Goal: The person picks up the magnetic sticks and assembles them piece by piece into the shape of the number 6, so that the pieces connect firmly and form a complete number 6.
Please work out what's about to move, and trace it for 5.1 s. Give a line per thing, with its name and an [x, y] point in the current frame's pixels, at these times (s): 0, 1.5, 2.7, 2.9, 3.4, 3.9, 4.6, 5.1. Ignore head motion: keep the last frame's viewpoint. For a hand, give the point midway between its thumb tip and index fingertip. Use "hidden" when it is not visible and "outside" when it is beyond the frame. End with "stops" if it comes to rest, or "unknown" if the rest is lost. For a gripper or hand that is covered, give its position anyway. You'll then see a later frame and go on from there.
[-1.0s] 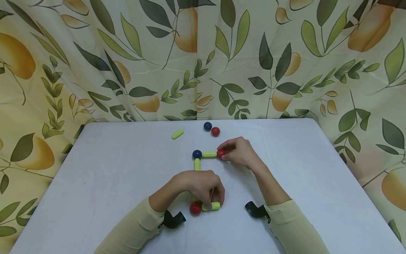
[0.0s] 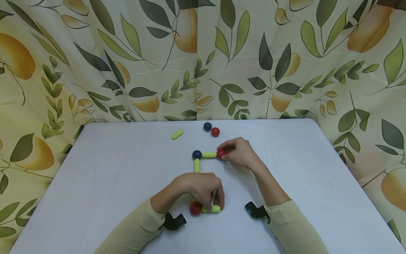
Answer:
left hand: [224, 210] [209, 149] [207, 154] stops
right hand: [227, 153] [227, 153] [227, 153] [227, 153] [227, 146] [226, 130] [223, 130] [223, 132]

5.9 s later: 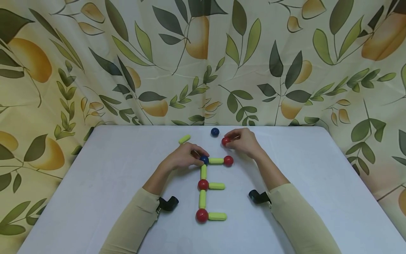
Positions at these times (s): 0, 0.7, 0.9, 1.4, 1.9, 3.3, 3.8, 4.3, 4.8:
red magnetic ball: [226, 142] [230, 145] [230, 148] [230, 161] [231, 176] [230, 185] stops
right hand: [233, 140] [237, 144] [237, 147] [238, 160] [238, 175] [235, 187] stops

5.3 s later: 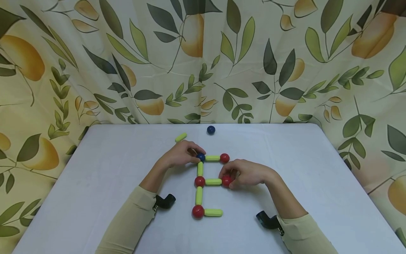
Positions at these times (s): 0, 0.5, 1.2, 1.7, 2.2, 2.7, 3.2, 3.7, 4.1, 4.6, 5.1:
yellow-green magnetic stick: [181, 137] [181, 137] [181, 137] [181, 137] [182, 135] [183, 134] [184, 136] [187, 140] [192, 148] [204, 163] [217, 176]
left hand: [210, 157] [210, 157] [210, 157] [208, 156] [200, 147] [191, 134] [193, 137] [195, 141] [202, 147] [214, 160] [227, 172]
right hand: [231, 183] [233, 177] [234, 154] [231, 156] stops

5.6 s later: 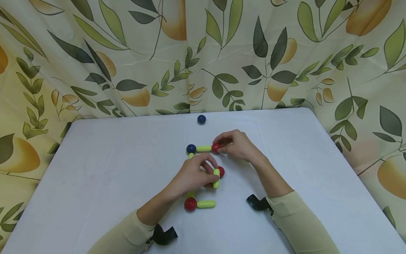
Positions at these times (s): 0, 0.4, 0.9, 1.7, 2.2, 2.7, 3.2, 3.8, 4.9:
yellow-green magnetic stick: [216, 179] [219, 184] [221, 186] stops
left hand: [225, 173] [228, 179] [229, 181] [228, 183] [228, 184] [224, 177] [211, 155] [201, 147] [200, 148]

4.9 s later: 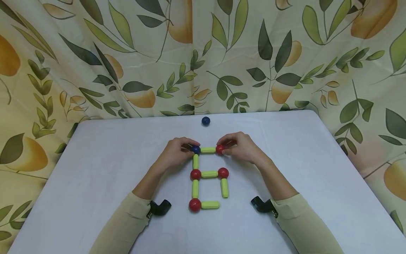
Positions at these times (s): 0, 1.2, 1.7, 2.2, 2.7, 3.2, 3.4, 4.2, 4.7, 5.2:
blue magnetic ball: [206, 121] [206, 121] [206, 122] [208, 123] [211, 124] [217, 126] [220, 128] [231, 137] [235, 149] [234, 168]
right hand: [227, 148] [217, 118] [213, 119] [214, 122] [217, 122] [223, 124] [226, 126] [237, 136] [241, 150] [240, 167]

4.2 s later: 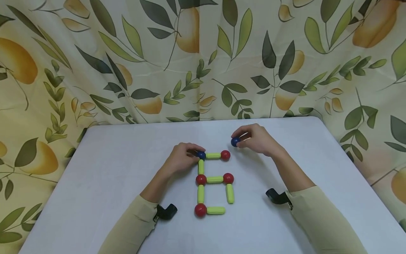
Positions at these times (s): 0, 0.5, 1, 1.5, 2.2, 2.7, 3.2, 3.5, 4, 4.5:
blue magnetic ball: [235, 142] [239, 154] [239, 172] [238, 187] [237, 197] [236, 201] [236, 205] stops
left hand: [209, 155] [209, 155] [209, 155] [209, 155] [210, 155] [216, 156] [223, 164] [229, 170] [234, 178] [234, 178]
right hand: [242, 141] [245, 155] [245, 172] [243, 187] [242, 199] [242, 203] [242, 206] [243, 206] stops

